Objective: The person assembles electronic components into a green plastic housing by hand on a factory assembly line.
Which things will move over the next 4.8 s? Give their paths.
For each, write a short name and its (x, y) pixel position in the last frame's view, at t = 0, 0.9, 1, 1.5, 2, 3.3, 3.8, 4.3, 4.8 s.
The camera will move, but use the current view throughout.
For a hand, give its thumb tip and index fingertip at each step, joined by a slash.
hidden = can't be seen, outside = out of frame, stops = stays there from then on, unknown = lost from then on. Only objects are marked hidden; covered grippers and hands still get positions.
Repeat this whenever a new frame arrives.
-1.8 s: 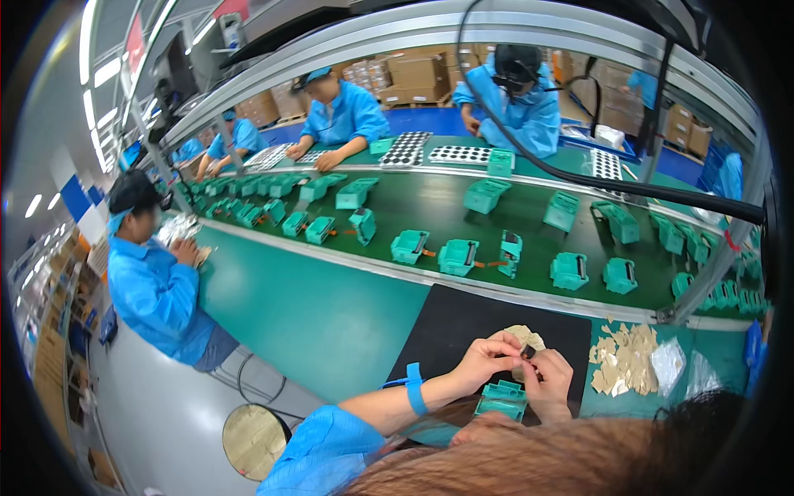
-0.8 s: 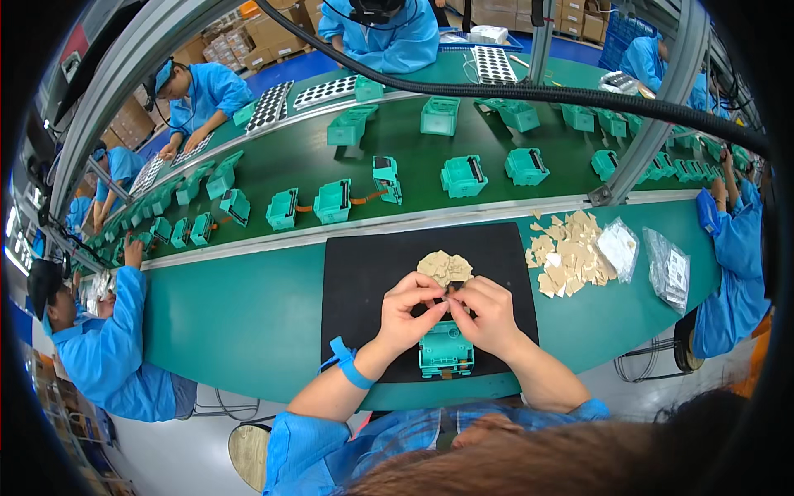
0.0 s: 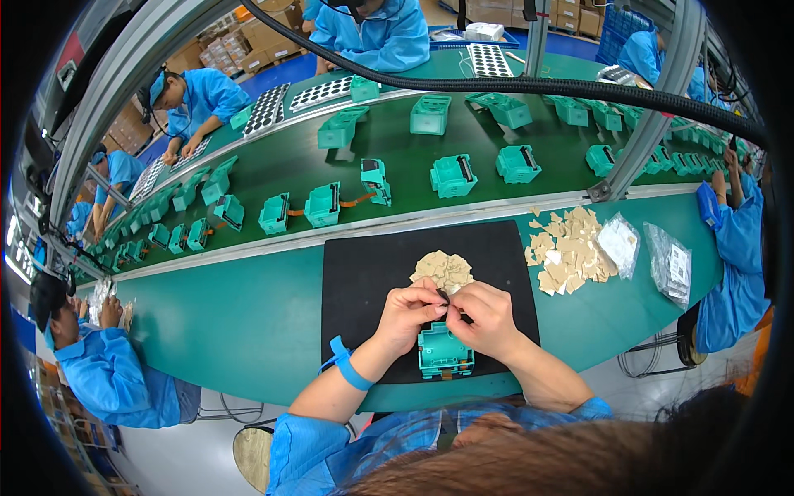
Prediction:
green plastic housing: (445, 351) (445, 351) (445, 351) (467, 332) (474, 330) (484, 311) (485, 319) (484, 315) (487, 322)
black adhesive antenna patch: (444, 296) (466, 324) (484, 307) (488, 315) (489, 314) (494, 315) (495, 319) (493, 326) (493, 331)
left hand: (443, 311)/(442, 304) (451, 323)/(463, 278) (439, 340)/(456, 300) (464, 365)/(471, 325) (472, 366)/(476, 326) (468, 333)/(476, 322) (475, 332)/(476, 325) (470, 329)/(478, 328) (472, 335)/(481, 333)
right hand: (452, 305)/(455, 303) (475, 331)/(470, 316) (490, 318)/(489, 308) (489, 314)/(493, 313) (490, 316)/(493, 317) (499, 311)/(495, 297) (504, 318)/(502, 291) (504, 325)/(506, 318) (501, 321)/(504, 319)

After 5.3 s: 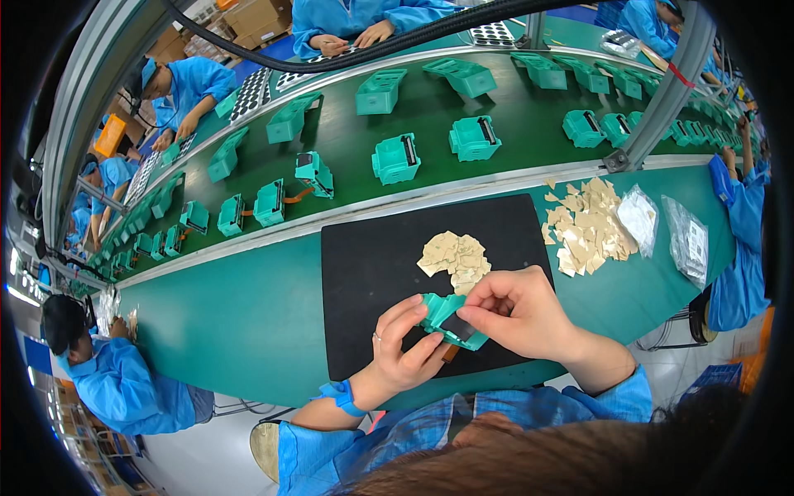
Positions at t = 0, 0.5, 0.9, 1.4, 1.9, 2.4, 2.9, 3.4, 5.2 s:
green plastic housing: (453, 321) (457, 319) (466, 319) (481, 311) (487, 309) (493, 311) (483, 310) (511, 316) (543, 327)
black adhesive antenna patch: (458, 327) (466, 325) (476, 323) (496, 320) hidden hidden hidden (549, 312) (581, 319)
left hand: (451, 335)/(439, 333) (451, 336)/(442, 335) (459, 335)/(453, 327) (458, 325)/(468, 319) (466, 325)/(475, 311) (468, 326)/(474, 311) (470, 329)/(478, 306) (488, 337)/(497, 316) (516, 345)/(530, 332)
right hand: (463, 313)/(468, 313) (465, 310)/(471, 309) (475, 310)/(481, 307) (496, 330)/(500, 326) (496, 327)/(499, 329) (490, 327)/(494, 338) (507, 306)/(512, 296) (529, 303)/(538, 298) (555, 319)/(560, 314)

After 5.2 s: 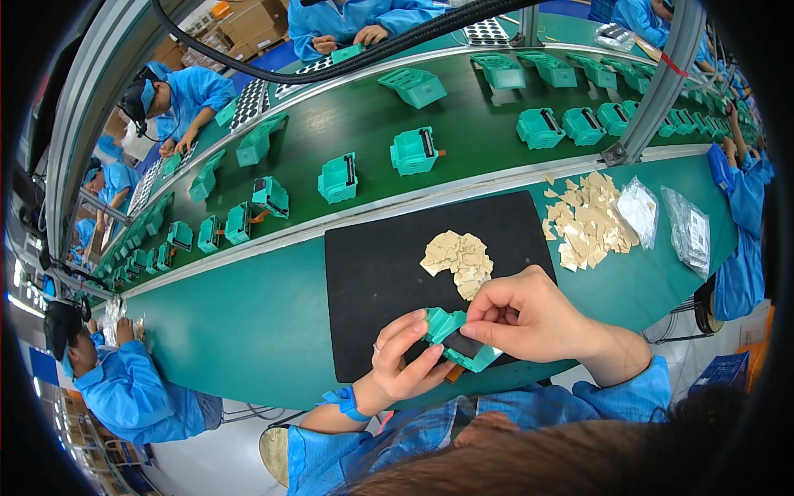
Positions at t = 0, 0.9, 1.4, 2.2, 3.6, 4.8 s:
green plastic housing: (460, 340) (468, 327) (491, 147) (478, 128) stops
green plastic housing: (614, 118) (614, 118) (614, 118) (610, 117) (516, 311) (516, 311)
black adhesive antenna patch: (463, 343) (473, 336) (484, 135) (473, 111) stops
left hand: (456, 352)/(443, 344) (457, 340)/(461, 336) (481, 329)/(454, 299) (417, 423)/(359, 379) (490, 290)/(498, 259) (542, 238)/(542, 229)
right hand: (469, 333)/(479, 328) (460, 364)/(449, 291) (486, 122)/(478, 127) (610, 129)/(610, 128) (495, 230)/(494, 216) (548, 244)/(549, 236)

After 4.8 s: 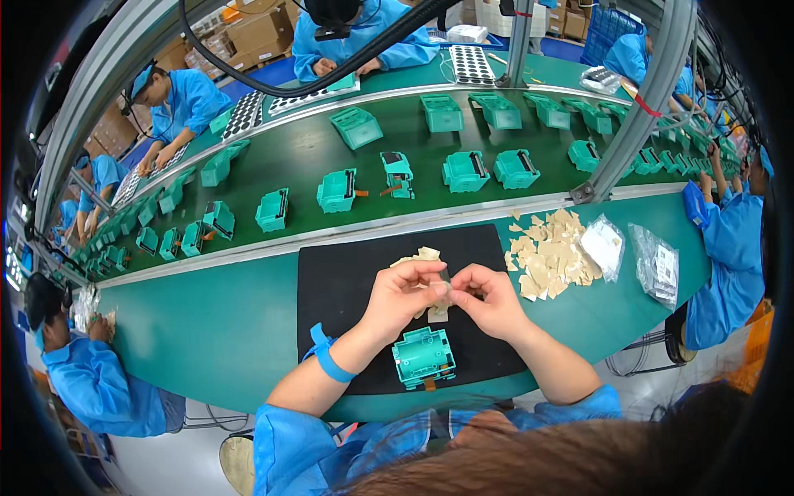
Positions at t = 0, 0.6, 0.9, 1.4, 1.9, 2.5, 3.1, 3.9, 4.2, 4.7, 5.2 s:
green plastic housing: (423, 357) (423, 357) (423, 357) (423, 357) (423, 357) (423, 357) (423, 357) (467, 354) (472, 357) (484, 353) (498, 356)
black adhesive antenna patch: (444, 290) (447, 289) (453, 287) (463, 282) (469, 277) (470, 277) (474, 292) (500, 307) (500, 311) (512, 309) (523, 308)
black adhesive antenna patch: (443, 275) (502, 259) stops
left hand: (442, 288)/(445, 279) (444, 297)/(444, 293) (446, 300)/(450, 294) (453, 288)/(453, 281) (453, 285)/(456, 280) (464, 298)/(466, 289) (459, 306)/(463, 294) (462, 358)/(481, 328) (464, 365)/(483, 334) (478, 364)/(488, 333) (490, 368)/(495, 332)
right hand: (449, 294)/(453, 287) (459, 300)/(456, 289) (463, 298)/(462, 295) (539, 236)/(543, 238) (473, 286)/(480, 283) (472, 295)/(479, 293) (541, 258)/(545, 259) (504, 316)/(498, 300) (503, 317)/(497, 304) (509, 306)/(515, 300) (511, 310)/(513, 306)

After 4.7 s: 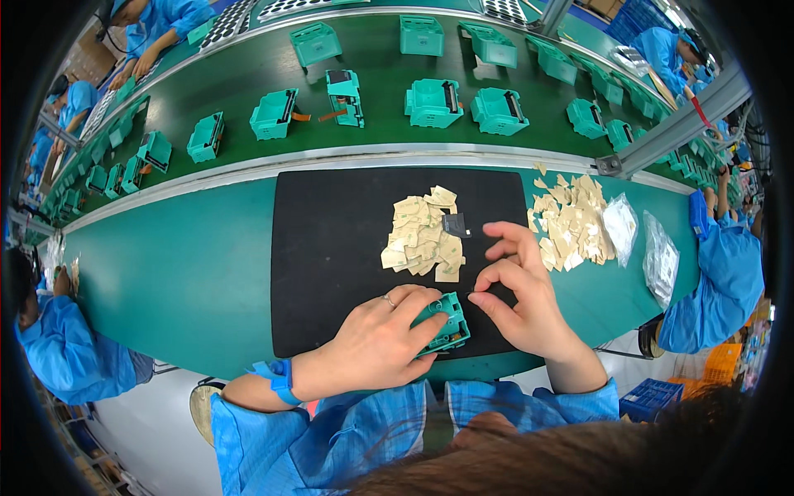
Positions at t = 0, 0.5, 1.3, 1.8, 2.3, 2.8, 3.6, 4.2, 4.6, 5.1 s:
green plastic housing: (440, 324) (452, 325) (466, 322) (469, 319) (471, 283) (476, 292) (463, 296) (459, 294) (459, 284) (525, 120)
black adhesive antenna patch: (478, 295) (491, 294) (495, 295) (483, 292) (510, 288) (514, 319) (488, 305) (481, 300) (466, 292) (531, 109)
left hand: (425, 354)/(443, 319) (440, 360)/(452, 318) (454, 357)/(465, 309) (454, 352)/(469, 302) (450, 308)/(473, 291) (443, 300)/(465, 302) (446, 311)/(453, 303) (442, 306)/(451, 299) (441, 302)/(451, 287) (452, 289)/(453, 266)
right hand: (475, 292)/(484, 286) (477, 294)/(481, 290) (483, 298)/(485, 293) (481, 291)/(481, 291) (507, 301)/(505, 270) (507, 316)/(521, 307) (482, 291)/(485, 291) (471, 295)/(481, 279) (451, 323)/(439, 246) (519, 110)/(505, 111)

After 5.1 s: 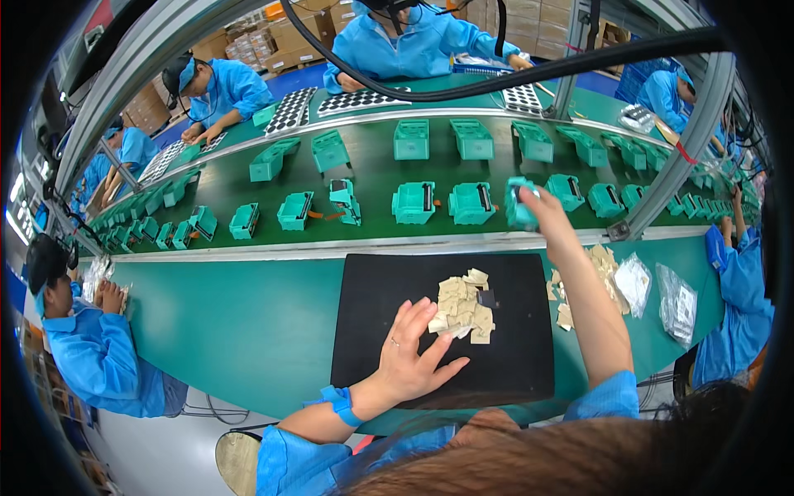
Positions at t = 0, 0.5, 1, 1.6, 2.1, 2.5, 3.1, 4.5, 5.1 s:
green plastic housing: (604, 200) (604, 200) (595, 206) (500, 387) (486, 366) stops
black adhesive antenna patch: (488, 299) (488, 299) (488, 299) (488, 299) (505, 298) (510, 313) (493, 304) (527, 313) (538, 309)
left hand: (460, 356)/(453, 328) (444, 356)/(450, 336) (446, 349)/(461, 340) (474, 407)/(504, 377) (484, 350)/(480, 320) (501, 320)/(503, 315) (490, 306)/(488, 305) (513, 321)/(515, 317) (523, 315)/(525, 311)
right hand: (516, 195)/(508, 198) (572, 176)/(578, 173) (598, 219)/(599, 219) (509, 350)/(499, 353) (511, 305)/(517, 299) (515, 323)/(517, 313) (514, 306)/(517, 301) (562, 288)/(564, 290) (537, 317)/(542, 313)

